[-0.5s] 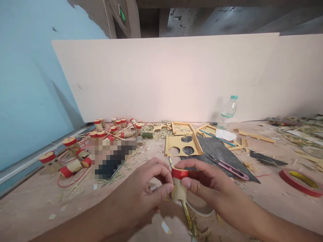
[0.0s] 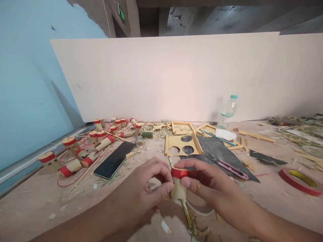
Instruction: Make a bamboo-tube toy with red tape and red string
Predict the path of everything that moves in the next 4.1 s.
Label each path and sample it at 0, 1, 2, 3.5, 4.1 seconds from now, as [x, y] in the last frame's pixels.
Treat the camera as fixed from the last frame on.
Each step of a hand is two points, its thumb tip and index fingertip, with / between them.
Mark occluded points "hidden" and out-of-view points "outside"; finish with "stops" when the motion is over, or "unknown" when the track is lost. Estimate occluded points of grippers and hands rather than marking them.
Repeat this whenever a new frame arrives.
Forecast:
bamboo tube with red tape band: [179, 184] [180, 182] [175, 182] [158, 157] [157, 154]
left hand: [175, 185]/[172, 190] [178, 180]/[170, 181] [180, 176]/[168, 178] [157, 159]/[163, 154] [178, 233]/[176, 219]

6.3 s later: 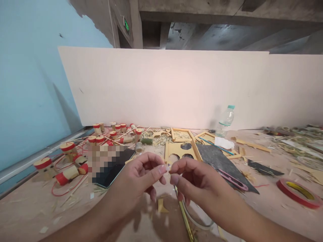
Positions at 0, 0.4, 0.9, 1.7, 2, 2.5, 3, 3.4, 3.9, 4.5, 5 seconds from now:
small piece of white double-sided tape: [168, 169] [172, 180] [174, 182] [173, 180] [174, 181] stops
left hand: [171, 165]/[165, 171] [175, 174]/[172, 177] [174, 180]/[173, 189] [175, 177]/[170, 186] [175, 179]/[171, 191] [176, 179]/[170, 186] [179, 176]/[168, 187] [178, 176]/[168, 187] [169, 181]/[169, 184] [169, 184]/[172, 187] [168, 184]/[173, 188]
right hand: [167, 178]/[169, 181] [167, 185]/[175, 189] [169, 180]/[175, 189] [168, 188]/[176, 193] [173, 176]/[180, 188] [172, 175]/[176, 189] [166, 188]/[172, 189] [166, 187]/[173, 191] [166, 185]/[175, 191] [169, 187]/[175, 192] [171, 186]/[173, 194]

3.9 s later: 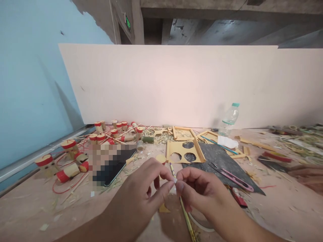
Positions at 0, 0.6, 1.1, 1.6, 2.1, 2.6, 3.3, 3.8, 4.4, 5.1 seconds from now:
small piece of white double-sided tape: [175, 181] [175, 182] [175, 183] [175, 183] [173, 181] [174, 181] [170, 187] [166, 177] [167, 180] [174, 185]
pink utility knife: [237, 180] [237, 180] [237, 180] [237, 180] [237, 180] [237, 180] [237, 180] [256, 189] hidden hidden
left hand: [170, 181]/[170, 183] [170, 183]/[173, 186] [169, 183]/[174, 187] [167, 182]/[173, 188] [164, 181]/[168, 187] [167, 177]/[171, 183] [167, 183]/[167, 192] [168, 177]/[166, 184] [171, 177]/[165, 177] [176, 181]/[169, 191]
right hand: [167, 185]/[176, 191] [170, 186]/[176, 192] [172, 186]/[175, 194] [172, 186]/[175, 193] [171, 185]/[176, 192] [170, 185]/[176, 192] [176, 189]/[174, 191] [235, 174]/[251, 181] [227, 169]/[236, 177] [170, 191]/[171, 204]

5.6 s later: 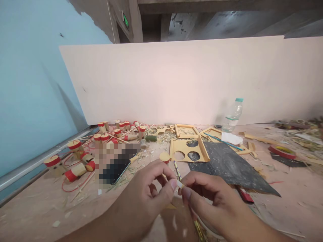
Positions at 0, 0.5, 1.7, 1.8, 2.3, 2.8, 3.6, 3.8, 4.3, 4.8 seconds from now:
small piece of white double-sided tape: [179, 185] [180, 187] [179, 187] [178, 188] [179, 186] [180, 185] [180, 190] [180, 190] [180, 194] [181, 190]
left hand: [177, 182]/[173, 192] [178, 185]/[177, 192] [176, 191]/[176, 195] [176, 191]/[177, 194] [178, 183]/[175, 192] [179, 184]/[177, 194] [181, 188]/[177, 201] [180, 185]/[175, 197] [179, 187]/[175, 197] [179, 185]/[176, 190]
right hand: [177, 189]/[179, 202] [180, 189]/[182, 202] [175, 191]/[181, 197] [174, 192]/[181, 197] [172, 190]/[180, 194] [174, 185]/[181, 192] [176, 188]/[183, 202] [175, 190]/[182, 201] [173, 200]/[181, 203] [174, 195]/[180, 197]

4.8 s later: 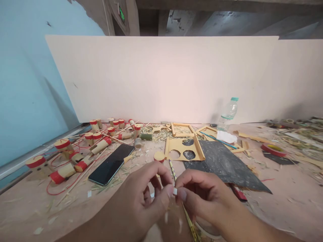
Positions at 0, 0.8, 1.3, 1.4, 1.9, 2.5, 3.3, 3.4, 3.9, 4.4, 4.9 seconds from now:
left hand: [173, 186]/[170, 191] [169, 190]/[170, 198] [171, 189]/[172, 198] [170, 190]/[172, 196] [173, 188]/[173, 198] [174, 188]/[172, 201] [176, 186]/[171, 202] [176, 185]/[170, 202] [174, 186]/[172, 195] [176, 186]/[172, 196] [175, 185]/[171, 193]
right hand: [167, 197]/[174, 199] [178, 192]/[174, 199] [176, 190]/[175, 199] [175, 191]/[175, 201] [172, 194]/[178, 200] [167, 201]/[176, 196] [167, 203]/[175, 196] [167, 203]/[175, 196] [166, 205]/[175, 199] [164, 201]/[173, 198] [165, 199]/[173, 199]

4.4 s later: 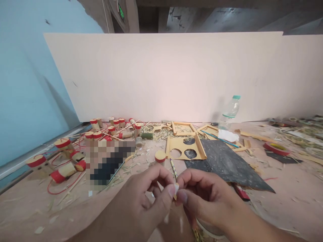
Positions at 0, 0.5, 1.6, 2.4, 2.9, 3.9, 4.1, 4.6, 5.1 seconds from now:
small piece of white double-sided tape: [176, 189] [176, 191] [175, 189] [175, 189] [175, 189] [175, 190] [174, 190] [174, 191] [173, 196]
left hand: [178, 185]/[174, 196] [176, 184]/[173, 193] [170, 192]/[171, 197] [166, 192]/[171, 198] [167, 192]/[171, 196] [167, 193]/[172, 199] [167, 193]/[172, 201] [166, 193]/[171, 200] [165, 195]/[169, 204]
right hand: [166, 201]/[175, 198] [167, 199]/[174, 198] [172, 197]/[177, 199] [175, 196]/[175, 201] [176, 197]/[173, 201] [176, 197]/[176, 202] [176, 196]/[176, 202] [176, 196]/[177, 202] [175, 203]/[173, 200]

